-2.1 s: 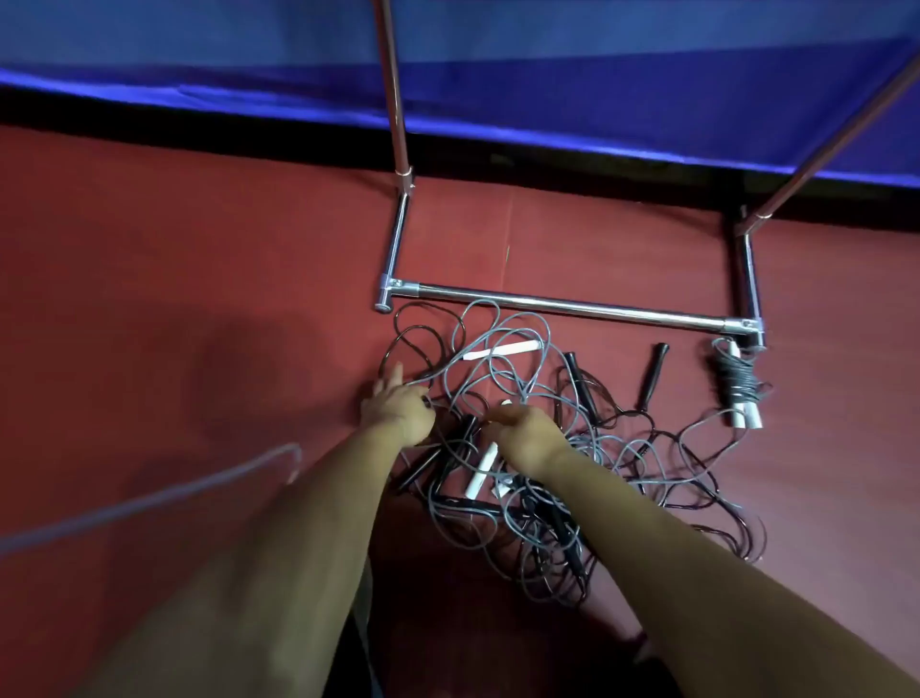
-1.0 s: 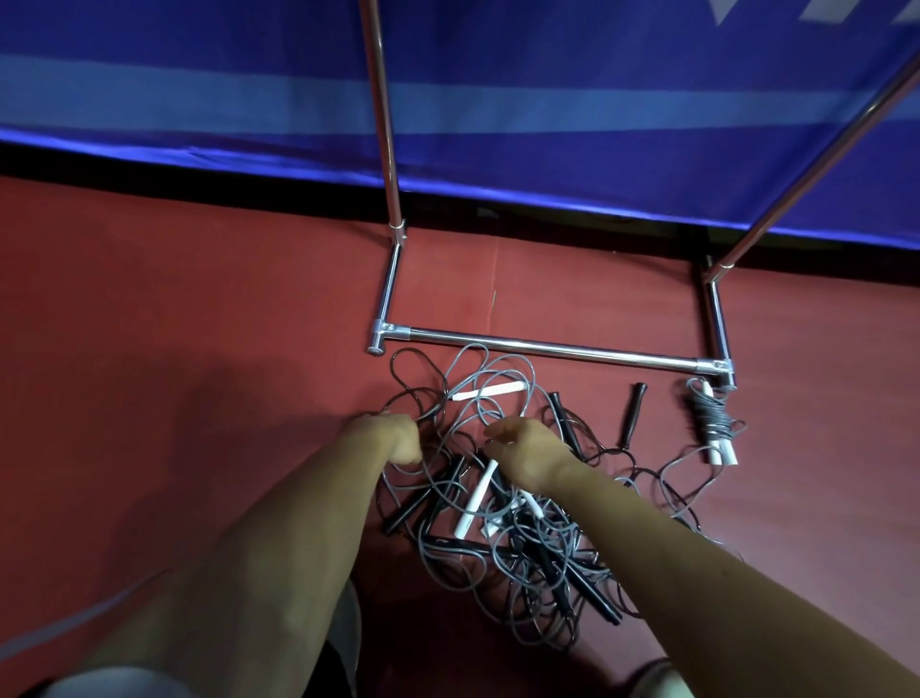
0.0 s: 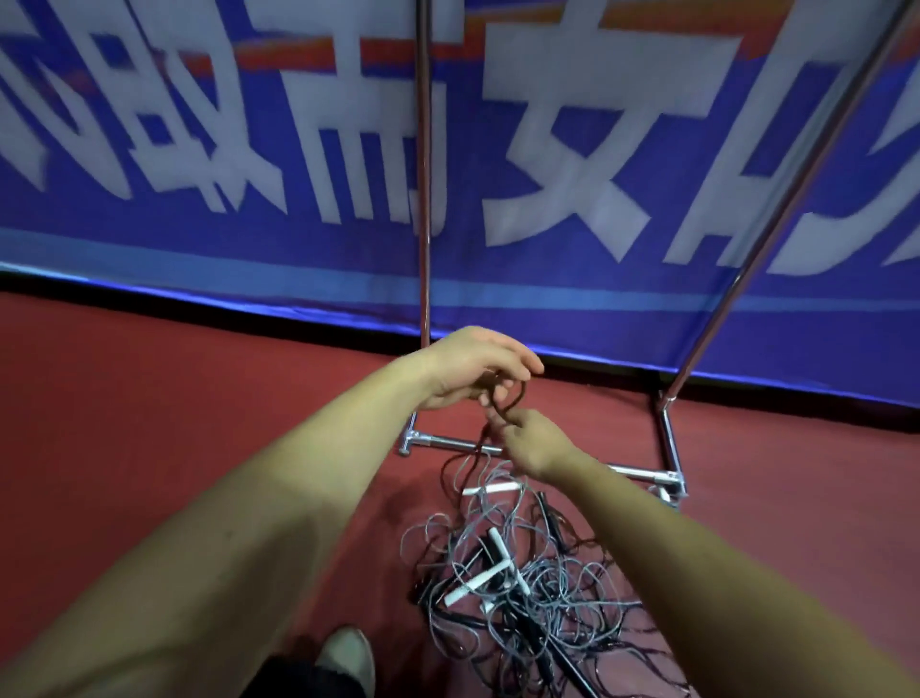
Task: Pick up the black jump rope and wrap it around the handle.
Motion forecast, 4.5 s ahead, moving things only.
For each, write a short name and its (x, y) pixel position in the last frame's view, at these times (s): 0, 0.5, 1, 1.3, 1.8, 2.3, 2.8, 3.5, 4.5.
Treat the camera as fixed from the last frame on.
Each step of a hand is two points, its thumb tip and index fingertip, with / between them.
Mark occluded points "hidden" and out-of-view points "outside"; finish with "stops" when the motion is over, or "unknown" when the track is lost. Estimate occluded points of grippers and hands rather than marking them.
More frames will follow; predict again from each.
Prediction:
black jump rope: (489, 425) (546, 331) (627, 170) (630, 208) (760, 148) (643, 201) (571, 382) (548, 448) (579, 456)
left hand: (519, 379)/(536, 376) (550, 394)/(571, 362) (621, 280)/(599, 315) (699, 173)/(692, 153) (709, 104)/(742, 52) (583, 350)/(579, 390) (589, 322)/(580, 362) (545, 485)/(558, 474) (593, 468)/(583, 482)
right hand: (483, 412)/(493, 447) (584, 238)/(555, 298) outside (798, 189)/(800, 205) (753, 105)/(721, 152) (821, 63)/(768, 77) (673, 385)/(633, 423) (564, 434)/(552, 435) (612, 401)/(602, 369)

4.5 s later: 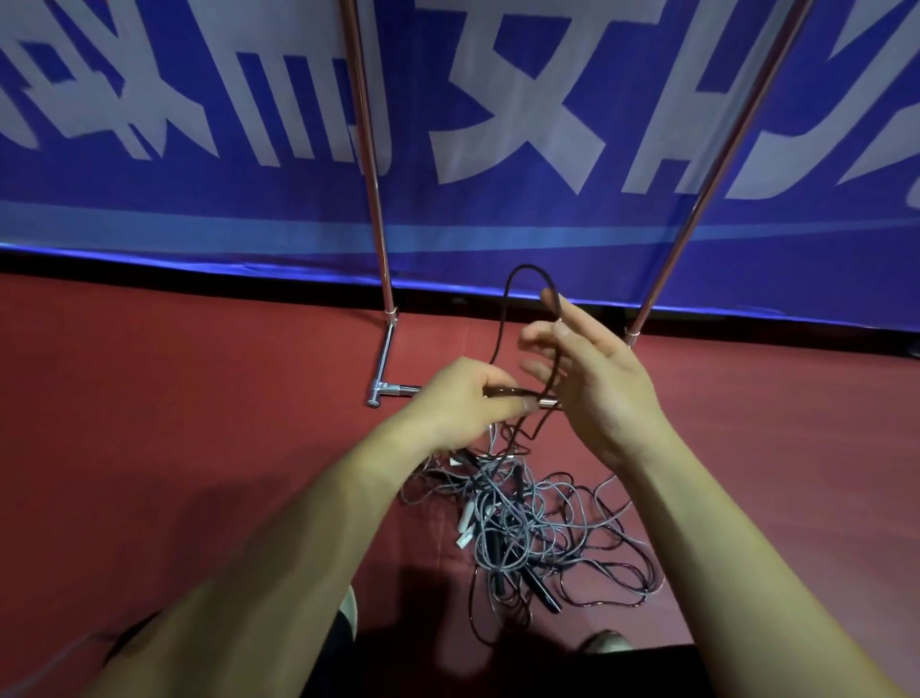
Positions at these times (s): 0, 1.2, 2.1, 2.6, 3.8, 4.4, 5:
black jump rope: (520, 389) (527, 384) (524, 367) (516, 403) (522, 405) (525, 426) (514, 431)
left hand: (536, 400)/(525, 414) (537, 407)/(527, 397) (507, 341)/(513, 327) (489, 354)/(506, 347) (470, 307)/(489, 311) (498, 371)/(503, 391) (526, 370)/(542, 376)
right hand: (549, 331)/(539, 300) (545, 310)/(537, 350) (513, 377)/(524, 409) (542, 328)/(539, 375) (489, 404)/(495, 417) (548, 345)/(523, 337) (514, 355)/(521, 379)

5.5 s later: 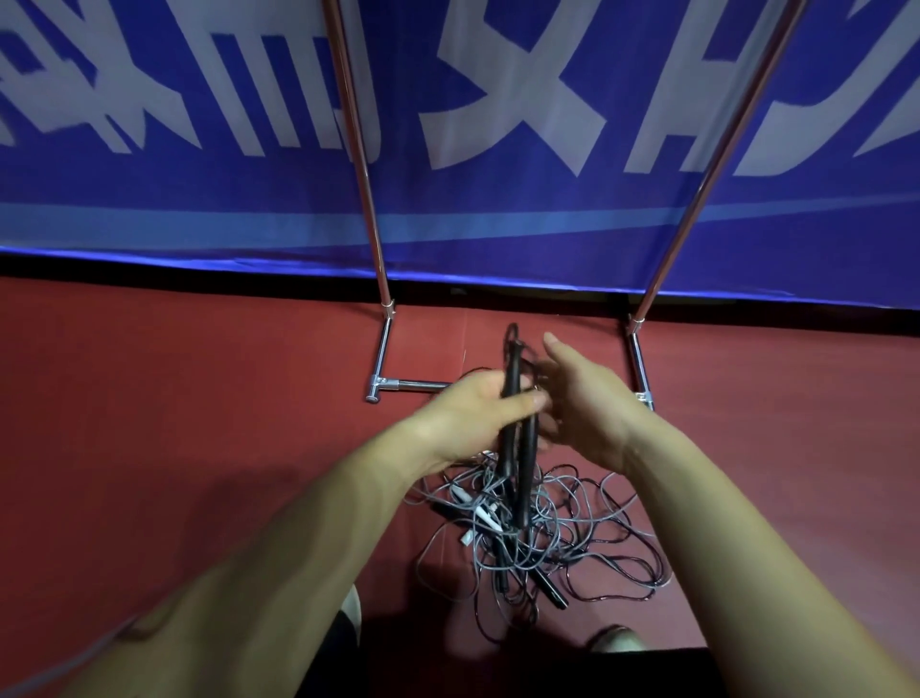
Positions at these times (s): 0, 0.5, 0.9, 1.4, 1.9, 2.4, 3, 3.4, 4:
black jump rope: (517, 417) (482, 361) (485, 379) (516, 394) (508, 412) (517, 442) (525, 378) (517, 446) (537, 459)
left hand: (541, 398)/(555, 404) (478, 319)/(501, 329) (480, 322)/(493, 328) (498, 313)/(488, 372) (491, 299)/(483, 381) (512, 435)/(498, 427) (500, 370)/(508, 401) (536, 405)/(523, 407) (515, 397)/(480, 420)
right hand: (535, 337)/(505, 370) (491, 379)/(472, 386) (485, 386)/(467, 391) (491, 364)/(473, 357) (480, 406)/(454, 387) (525, 464)/(488, 455) (502, 402)/(498, 382) (513, 470)/(495, 462) (484, 461)/(492, 463)

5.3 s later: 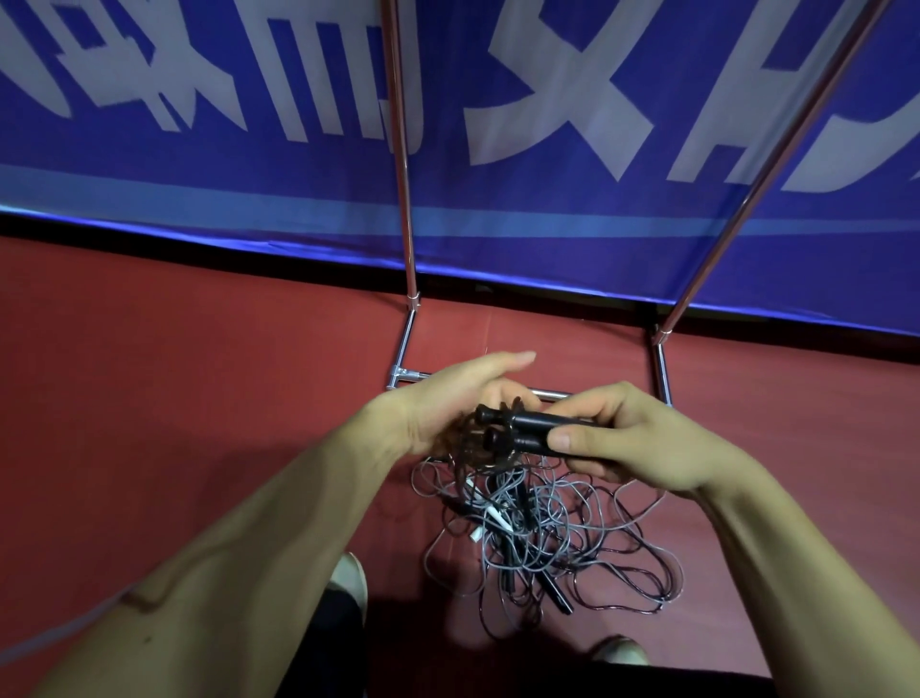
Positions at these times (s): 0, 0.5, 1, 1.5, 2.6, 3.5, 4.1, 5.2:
black jump rope: (525, 430) (561, 399) (570, 324) (529, 369) (536, 419) (542, 380) (537, 442) (523, 461)
left hand: (537, 359)/(540, 428) (567, 409)/(511, 431) (500, 385)/(467, 420) (515, 383)/(507, 292) (521, 435)/(512, 451) (521, 404)/(529, 417) (548, 383)/(509, 413) (550, 422)/(522, 412)
right hand: (545, 438)/(531, 449) (567, 411)/(574, 422) (585, 344)/(575, 334) (551, 382)/(534, 373) (546, 446)/(503, 412) (560, 414)/(532, 354) (535, 458)/(503, 426) (541, 477)/(509, 446)

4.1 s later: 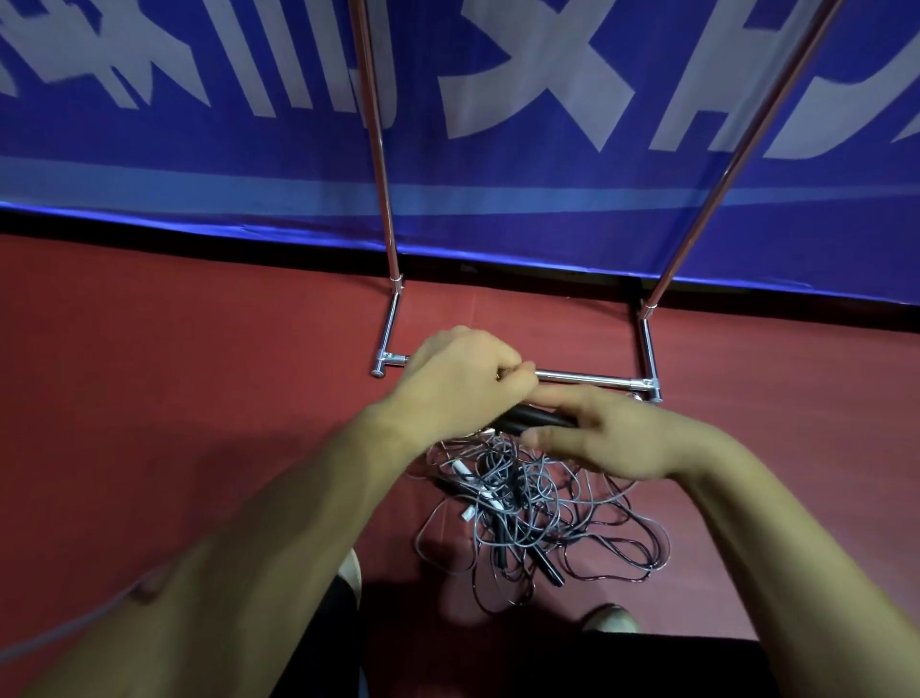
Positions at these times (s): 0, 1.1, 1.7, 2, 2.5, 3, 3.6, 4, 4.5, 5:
black jump rope: (520, 419) (507, 438) (549, 337) (537, 397) (530, 402) (561, 325) (545, 400) (513, 457) (557, 308) (507, 437)
left hand: (530, 359)/(491, 391) (533, 398)/(505, 390) (551, 374)/(546, 411) (543, 404)/(509, 400) (570, 356)/(542, 370) (545, 372)/(537, 400) (544, 404)/(524, 397) (564, 456)/(526, 433) (549, 356)/(543, 389) (541, 432)/(518, 405)
right hand: (519, 435)/(486, 405) (525, 454)/(492, 424) (553, 357)/(571, 343) (541, 416)/(536, 408) (552, 428)/(556, 433) (579, 332)/(554, 334) (553, 385)/(540, 413) (537, 434)/(541, 454) (584, 308)/(591, 339) (537, 403)/(549, 428)

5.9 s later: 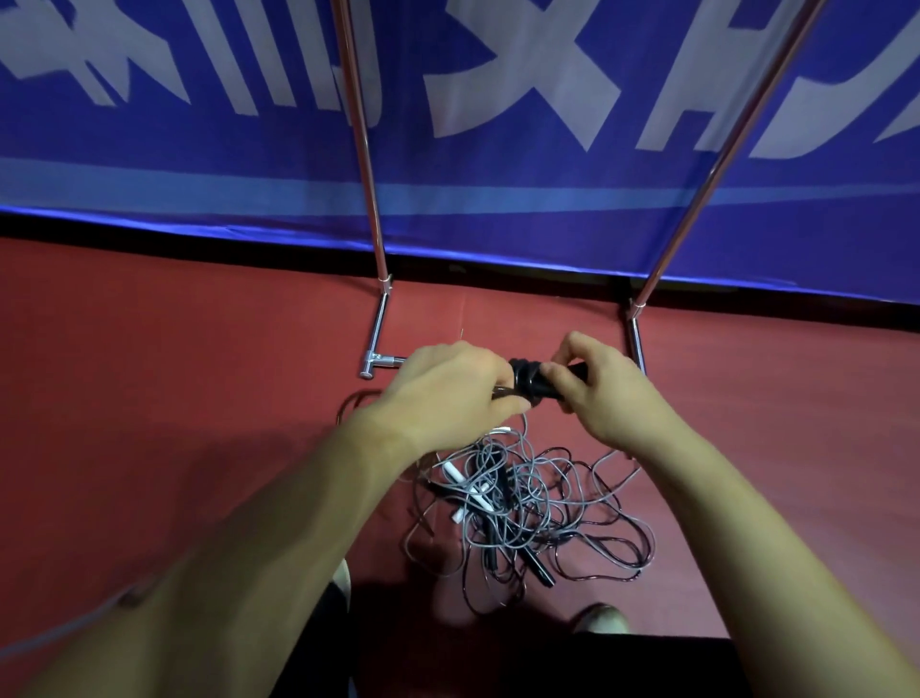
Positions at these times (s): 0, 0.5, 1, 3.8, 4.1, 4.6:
black jump rope: (529, 379) (507, 403) (528, 373) (517, 364) (515, 371) (525, 338)
left hand: (534, 395)/(503, 392) (546, 348)/(508, 390) (507, 293)/(547, 349) (502, 362)/(521, 322) (458, 284)/(516, 274) (499, 360)/(521, 374)
right hand: (544, 365)/(560, 379) (540, 374)/(556, 385) (571, 353)/(583, 361) (558, 358)/(528, 350) (550, 361)/(521, 356) (568, 331)/(565, 332)

